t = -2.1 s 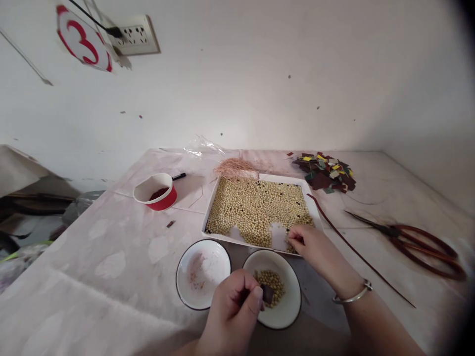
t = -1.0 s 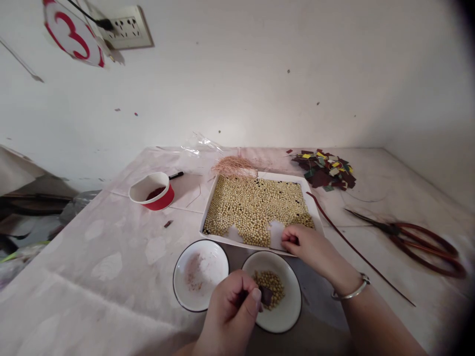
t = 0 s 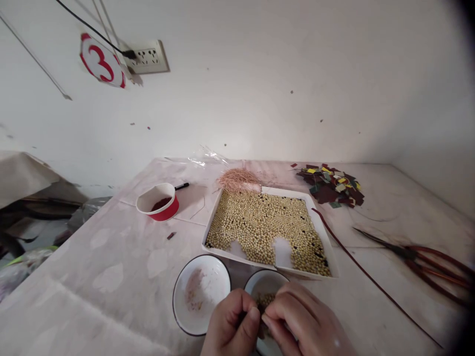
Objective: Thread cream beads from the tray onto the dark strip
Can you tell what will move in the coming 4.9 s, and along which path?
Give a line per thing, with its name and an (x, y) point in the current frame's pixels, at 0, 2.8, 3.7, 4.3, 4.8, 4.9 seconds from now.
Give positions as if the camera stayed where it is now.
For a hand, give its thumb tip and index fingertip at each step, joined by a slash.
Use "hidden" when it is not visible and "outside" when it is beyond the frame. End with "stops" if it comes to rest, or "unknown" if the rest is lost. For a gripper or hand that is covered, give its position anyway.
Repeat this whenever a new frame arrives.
small dark brown strip piece: (261, 318) (264, 334) (270, 331) (272, 332) (270, 327) (269, 326)
left hand: (259, 309)/(253, 326) (268, 354)/(267, 332) (276, 352)/(271, 327) (273, 348)/(270, 323) (276, 345)/(269, 320) (274, 344)/(269, 319)
right hand: (269, 314)/(273, 330) (265, 315)/(266, 331) (305, 254)/(302, 251) (295, 257)/(290, 257) (295, 258)/(294, 263) (295, 256)/(295, 262)

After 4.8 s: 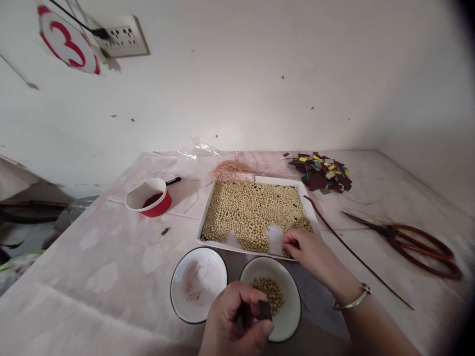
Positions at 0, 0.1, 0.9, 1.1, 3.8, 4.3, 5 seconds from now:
right hand: (287, 244)/(287, 249) (288, 242)/(287, 247) (294, 235)/(292, 234) (292, 236)/(291, 236) (264, 313)/(268, 320) (262, 304)/(268, 316) (270, 294)/(274, 307)

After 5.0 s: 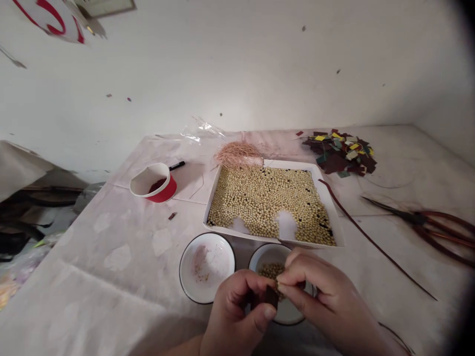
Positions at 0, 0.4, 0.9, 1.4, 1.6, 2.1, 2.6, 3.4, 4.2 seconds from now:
small dark brown strip piece: (271, 297) (271, 293) (272, 291) (271, 286) (274, 288) (270, 288) (267, 292) (263, 290) (250, 300)
long thin dark red strip: (369, 238) (369, 238) (369, 238) (369, 238) (369, 238) (369, 238) (369, 238) (346, 213) (370, 226)
left hand: (272, 309)/(274, 294) (272, 303)/(273, 287) (272, 300)/(272, 284) (275, 293)/(269, 275) (279, 298)/(272, 277) (273, 294)/(273, 279) (269, 299)/(271, 283) (266, 296)/(270, 290) (253, 305)/(254, 291)
right hand: (281, 284)/(285, 296) (308, 231)/(304, 228) (342, 213)/(340, 206) outside (446, 286)/(446, 268) (440, 275)/(433, 274) (287, 299)/(283, 300) (343, 211)/(350, 205) (359, 213)/(351, 216)

